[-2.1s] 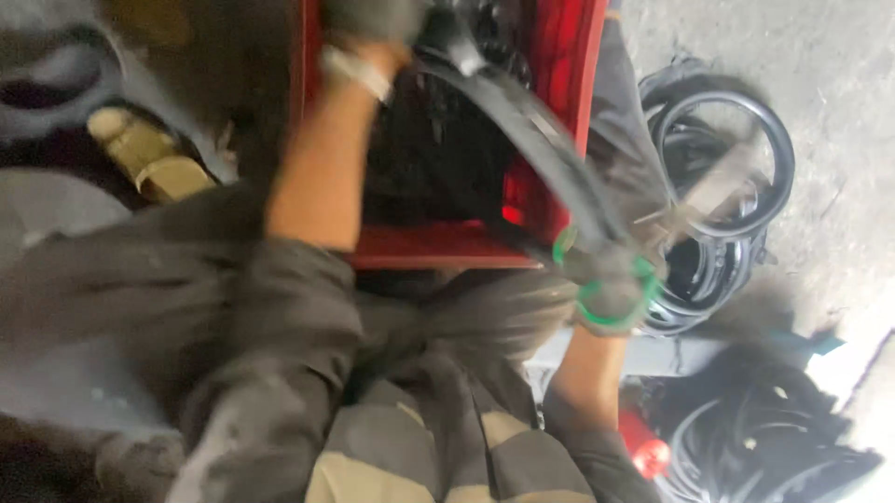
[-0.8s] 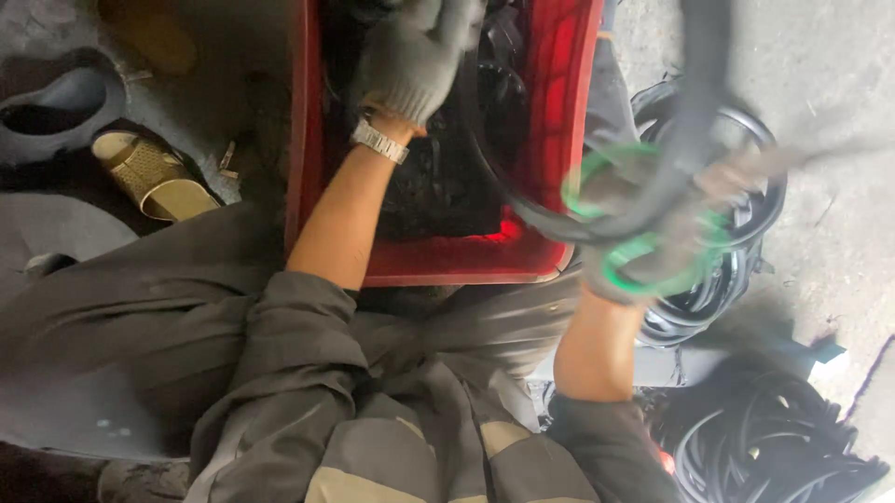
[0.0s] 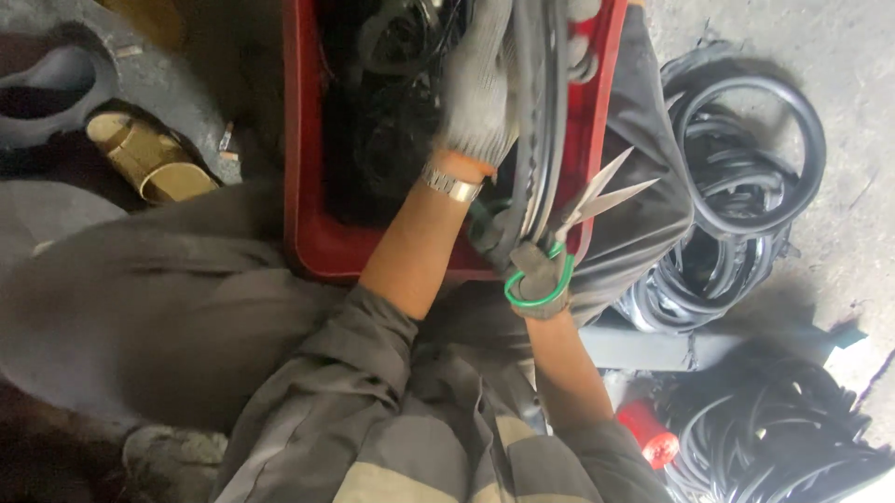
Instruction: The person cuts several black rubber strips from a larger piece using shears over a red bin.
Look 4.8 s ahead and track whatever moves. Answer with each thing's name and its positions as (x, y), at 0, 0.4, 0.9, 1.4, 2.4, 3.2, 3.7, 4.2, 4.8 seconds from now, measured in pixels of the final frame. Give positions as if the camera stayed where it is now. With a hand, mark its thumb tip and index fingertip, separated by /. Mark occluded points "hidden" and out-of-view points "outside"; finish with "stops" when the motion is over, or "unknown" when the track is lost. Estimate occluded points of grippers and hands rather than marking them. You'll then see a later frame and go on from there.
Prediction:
green-handled shears: (562, 235) (637, 240) (659, 207) (604, 221) (547, 242) (552, 235) (553, 229) (551, 226) (545, 219)
black rubber ring: (540, 91) (594, 117) (544, 118) (544, 110) (542, 120) stops
left hand: outside (506, 18)/(569, 26) (491, 14)/(565, 67) (508, 7)/(571, 76) (512, 65)/(546, 73) (504, 54)/(545, 67) (500, 64)/(534, 66) stops
right hand: (521, 253)/(511, 218) (585, 250)/(568, 215) (610, 207)/(596, 187) (581, 252)/(595, 242) (527, 272)/(555, 255) (538, 262)/(556, 249) (540, 255)/(565, 232) (533, 252)/(568, 227) (525, 243)/(556, 222)

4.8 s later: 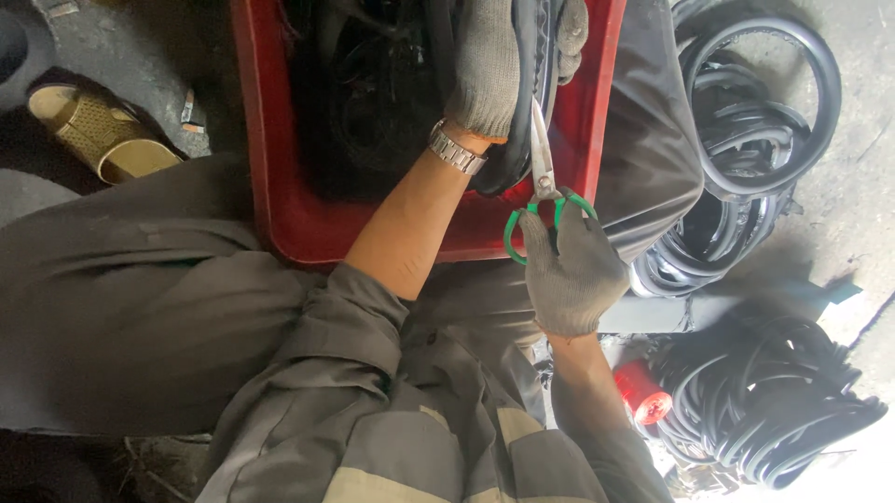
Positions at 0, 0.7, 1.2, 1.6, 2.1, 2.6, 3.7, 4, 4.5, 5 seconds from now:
green-handled shears: (545, 184) (541, 171) (541, 158) (539, 151) (543, 131) (560, 95) (640, 118) (563, 138) (548, 179) (561, 201)
black rubber ring: (533, 70) (529, 61) (527, 60) (525, 58) (527, 61) (536, 68) (559, 61) (503, 88) (588, 48) (558, 59)
left hand: (494, 1)/outside outside outside outside outside (511, 7)/outside outside/(597, 10) outside outside/(618, 13) outside/(587, 11)
right hand: (523, 212)/(558, 187) (521, 203)/(552, 177) (522, 196)/(552, 175) (521, 188)/(542, 179) (526, 174)/(557, 171) (543, 147)/(573, 137) (611, 166)/(619, 120) (515, 194)/(537, 154) (525, 200)/(539, 172) (544, 231)/(565, 212)

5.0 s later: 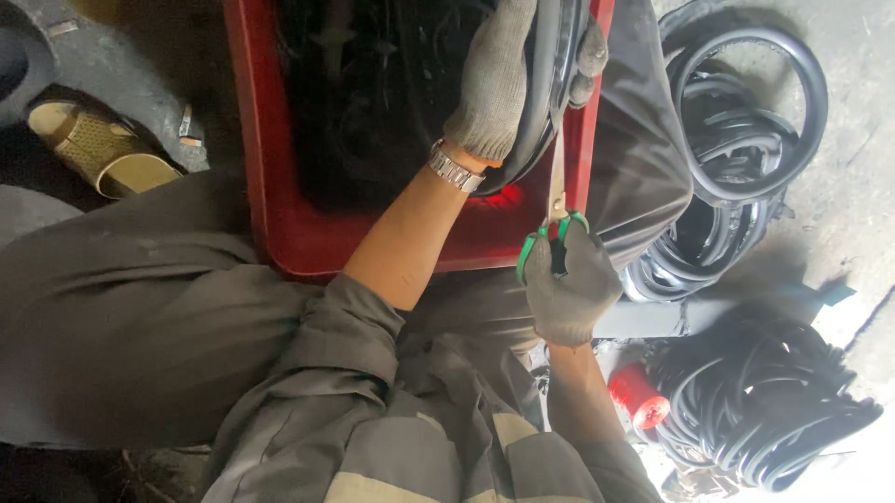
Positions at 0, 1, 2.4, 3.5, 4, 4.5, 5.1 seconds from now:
green-handled shears: (557, 205) (544, 190) (584, 107) (683, 158) (557, 229) (537, 213) (538, 198)
black rubber ring: (551, 70) (545, 70) (555, 70) (522, 80) stops
left hand: outside/(578, 26) outside/(569, 28) outside/(573, 46) outside/(561, 17) outside/(541, 9) outside/(531, 2) outside/(529, 5)
right hand: (540, 235)/(561, 216) (521, 219)/(552, 206) (563, 151)/(596, 147) (672, 191)/(675, 193) (551, 260)/(566, 236) (517, 244)/(555, 221) (518, 234)/(560, 210)

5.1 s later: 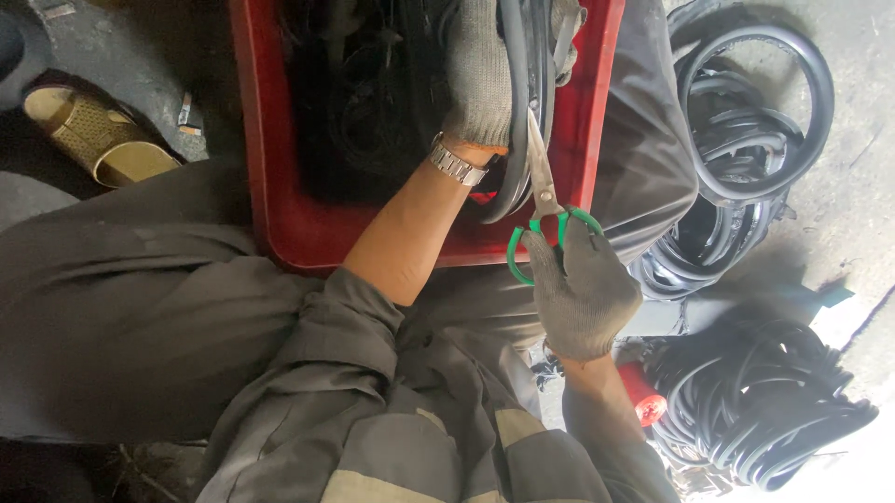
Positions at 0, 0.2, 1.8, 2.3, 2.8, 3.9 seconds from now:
green-handled shears: (545, 198) (548, 194) (498, 150) (515, 88) (507, 59) (555, 120)
black rubber ring: (527, 81) (528, 82) (481, 110) (477, 19) hidden outside
left hand: outside/(540, 3) outside/(537, 6) (480, 9)/(491, 38) outside unknown
right hand: (524, 235)/(567, 212) (526, 232)/(570, 209) (524, 189)/(516, 181) (497, 149)/(512, 117) (489, 121)/(492, 95) (491, 164)/(510, 139)

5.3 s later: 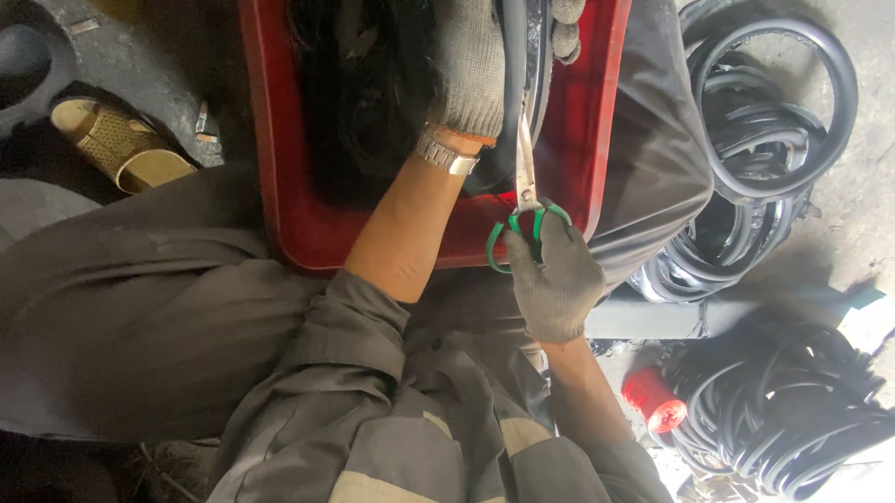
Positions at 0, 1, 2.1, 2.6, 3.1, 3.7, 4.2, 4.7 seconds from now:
green-handled shears: (527, 197) (533, 179) (553, 204) (500, 203) (602, 239) (571, 261) (533, 226) (528, 216)
black rubber ring: (523, 70) (525, 72) outside (643, 50) (637, 98) (555, 103) (521, 82) (521, 89)
left hand: outside outside/(531, 13) (574, 24)/outside outside (631, 59)/(648, 21) (524, 19)/(541, 25) (496, 7)/(508, 27) (502, 12)/(516, 35)
right hand: (511, 230)/(539, 205) (514, 217)/(544, 186) (543, 220)/(557, 196) (499, 241)/(510, 221) (589, 264)/(595, 244) (558, 289)/(572, 258) (514, 256)/(543, 234) (512, 247)/(545, 222)

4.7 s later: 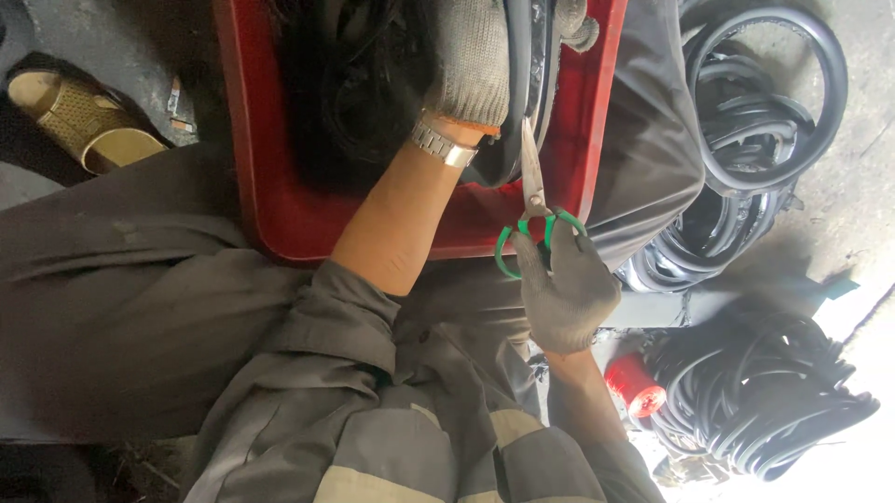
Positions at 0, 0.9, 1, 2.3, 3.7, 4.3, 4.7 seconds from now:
green-handled shears: (534, 201) (541, 200) (542, 201) (540, 183) (535, 178) (537, 177) (543, 180)
right hand: (515, 232)/(551, 208) (520, 228)/(554, 207) (519, 227)/(553, 207) (515, 212)/(552, 197) (514, 212)/(547, 196) (522, 209)/(551, 187) (523, 212)/(553, 192)

